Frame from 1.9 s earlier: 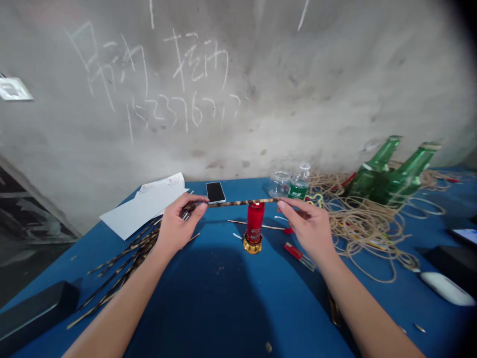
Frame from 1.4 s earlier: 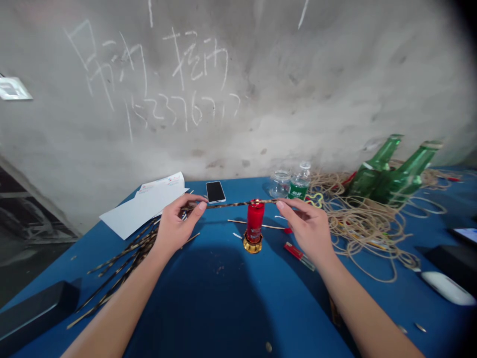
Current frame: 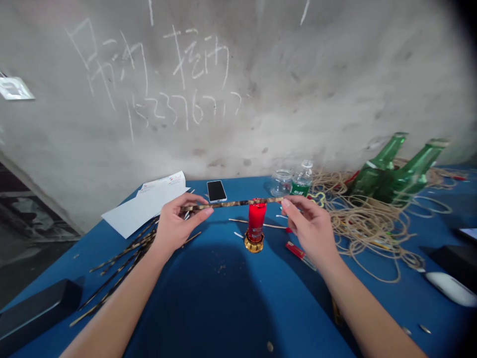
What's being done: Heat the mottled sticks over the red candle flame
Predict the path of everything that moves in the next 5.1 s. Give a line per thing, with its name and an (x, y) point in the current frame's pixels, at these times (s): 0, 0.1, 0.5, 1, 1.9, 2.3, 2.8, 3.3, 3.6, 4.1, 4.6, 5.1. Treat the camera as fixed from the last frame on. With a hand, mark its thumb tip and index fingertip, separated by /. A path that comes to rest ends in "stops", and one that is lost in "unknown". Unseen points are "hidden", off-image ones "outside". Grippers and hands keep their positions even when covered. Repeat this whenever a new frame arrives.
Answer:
mottled dark-banded stick: (240, 203) (240, 203) (231, 201) (225, 201) (226, 202) (227, 202) (231, 202) (237, 202) (240, 202) (245, 203) (249, 203) (252, 203)
left hand: (213, 209)/(206, 205) (212, 208)/(206, 205) (205, 204)/(200, 202) (202, 204)/(197, 202) (203, 203)/(199, 204) (203, 203)/(200, 204) (207, 204)/(203, 205) (208, 204)/(205, 205) (209, 202)/(206, 205) (204, 199)/(208, 195) (212, 208)/(208, 198) (204, 208)/(204, 208)
right hand: (281, 199)/(278, 202) (281, 199)/(278, 201) (280, 201)/(272, 200) (283, 200)/(272, 201) (286, 197)/(276, 202) (286, 197)/(277, 201) (286, 198)/(277, 201) (284, 198)/(277, 201) (281, 200)/(280, 199) (288, 197)/(288, 196) (296, 192)/(298, 193) (301, 194)/(304, 198)

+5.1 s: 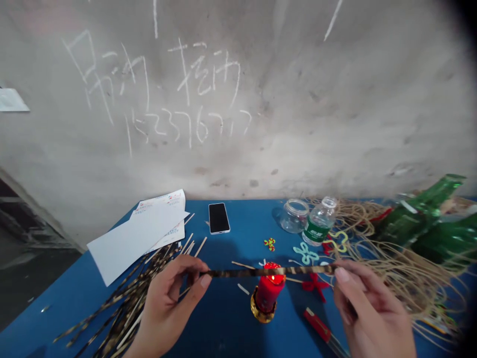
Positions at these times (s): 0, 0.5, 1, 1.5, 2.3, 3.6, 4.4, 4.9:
mottled dark-banded stick: (267, 271) (260, 273) (264, 271) (267, 272) (274, 270) (303, 273) (315, 270) (321, 270)
left hand: (204, 274)/(204, 272) (195, 270)/(194, 267) (202, 270)/(202, 268) (203, 270)/(203, 268) (208, 272)/(210, 262) (217, 287)/(225, 283) (220, 289)/(229, 287) (224, 289)/(231, 284)
right hand: (335, 267)/(335, 264) (324, 276)/(325, 269) (334, 273)/(330, 269) (335, 270)/(333, 268) (332, 265)/(332, 272) (361, 258)/(359, 261) (375, 257)/(371, 264) (384, 258)/(380, 267)

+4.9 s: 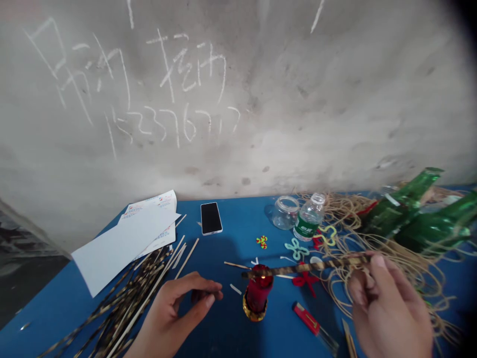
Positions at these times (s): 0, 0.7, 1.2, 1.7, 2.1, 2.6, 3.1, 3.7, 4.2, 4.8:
mottled dark-banded stick: (309, 267) (316, 266) (312, 267) (308, 267) (305, 267) (298, 267) (288, 271) (284, 270) (278, 269) (302, 272)
left hand: (212, 294)/(220, 288) (212, 297)/(219, 290) (211, 296)/(219, 288) (210, 294)/(219, 287) (210, 300)/(215, 282) (212, 322)/(221, 276) (200, 308)/(205, 279) (197, 301)/(207, 278) (192, 294)/(204, 277) (199, 308)/(208, 284)
right hand: (367, 255)/(364, 263) (372, 253)/(371, 265) (367, 253)/(366, 265) (362, 254)/(360, 264) (358, 253)/(359, 265) (357, 254)/(354, 263) (351, 256)/(348, 264) (350, 258)/(351, 276) (340, 258)/(342, 269) (362, 256)/(357, 258)

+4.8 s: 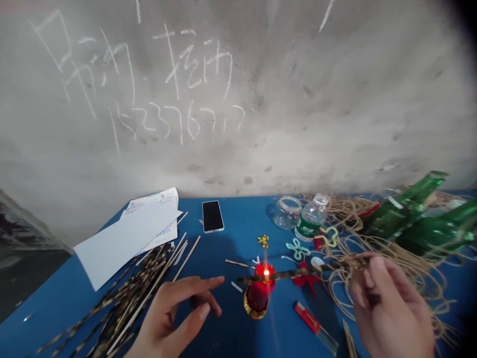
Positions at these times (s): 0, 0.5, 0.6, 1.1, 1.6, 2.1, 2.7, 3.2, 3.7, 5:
mottled dark-banded stick: (304, 271) (324, 269) (323, 268) (325, 265) (321, 263) (313, 265) (307, 267) (299, 269) (285, 272) (257, 273)
left hand: (203, 304)/(213, 280) (204, 304)/(215, 283) (204, 304)/(216, 284) (204, 302)/(212, 283) (204, 304)/(213, 284) (208, 302)/(217, 276) (210, 305)/(219, 275) (210, 310)/(222, 276) (198, 293)/(207, 275) (176, 270)/(184, 267)
right hand: (366, 257)/(360, 258) (383, 257)/(379, 258) (384, 257)/(380, 259) (387, 257)/(384, 260) (384, 257)/(379, 258) (372, 257)/(368, 257) (365, 257)/(361, 256) (364, 258)/(354, 257) (353, 261)/(346, 260) (324, 278)/(322, 273)

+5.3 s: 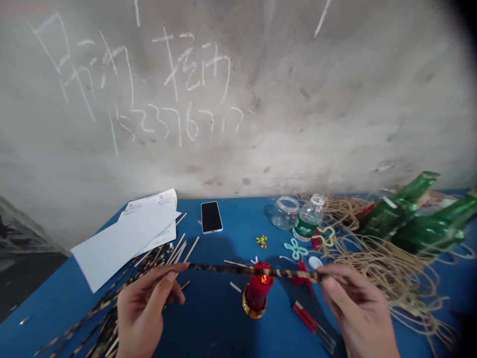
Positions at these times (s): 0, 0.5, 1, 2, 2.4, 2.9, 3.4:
mottled dark-banded stick: (255, 271) (255, 269) (252, 268) (251, 268) (250, 267) (246, 270) (243, 270)
left hand: (173, 270)/(182, 267) (173, 268)/(182, 264) (173, 268)/(181, 265) (170, 269)/(178, 263) (170, 268)/(178, 261) (183, 262)/(179, 258) (180, 259)/(175, 254)
right hand: (318, 276)/(316, 273) (316, 277)/(315, 271) (315, 280)/(317, 272) (312, 279)/(313, 277) (312, 278)/(310, 275) (309, 276)/(302, 276) (309, 281)/(298, 277)

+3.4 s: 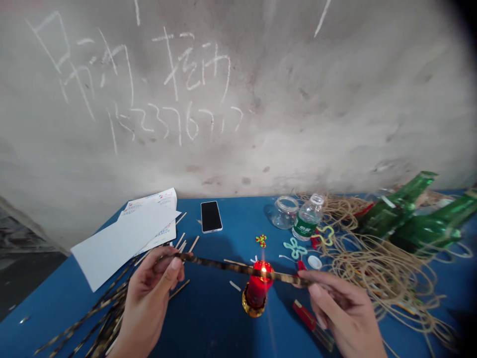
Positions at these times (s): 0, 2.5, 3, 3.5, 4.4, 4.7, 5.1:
mottled dark-banded stick: (243, 268) outside (150, 334) stops
plain pale stick: (240, 264) (240, 264) (240, 264) (240, 264) (240, 264) (240, 264) (274, 274)
left hand: (180, 258)/(175, 253) outside (148, 319)/(159, 307) (168, 270)/(172, 269) (181, 253)/(179, 257) (196, 267)/(187, 258) (184, 259)/(186, 258)

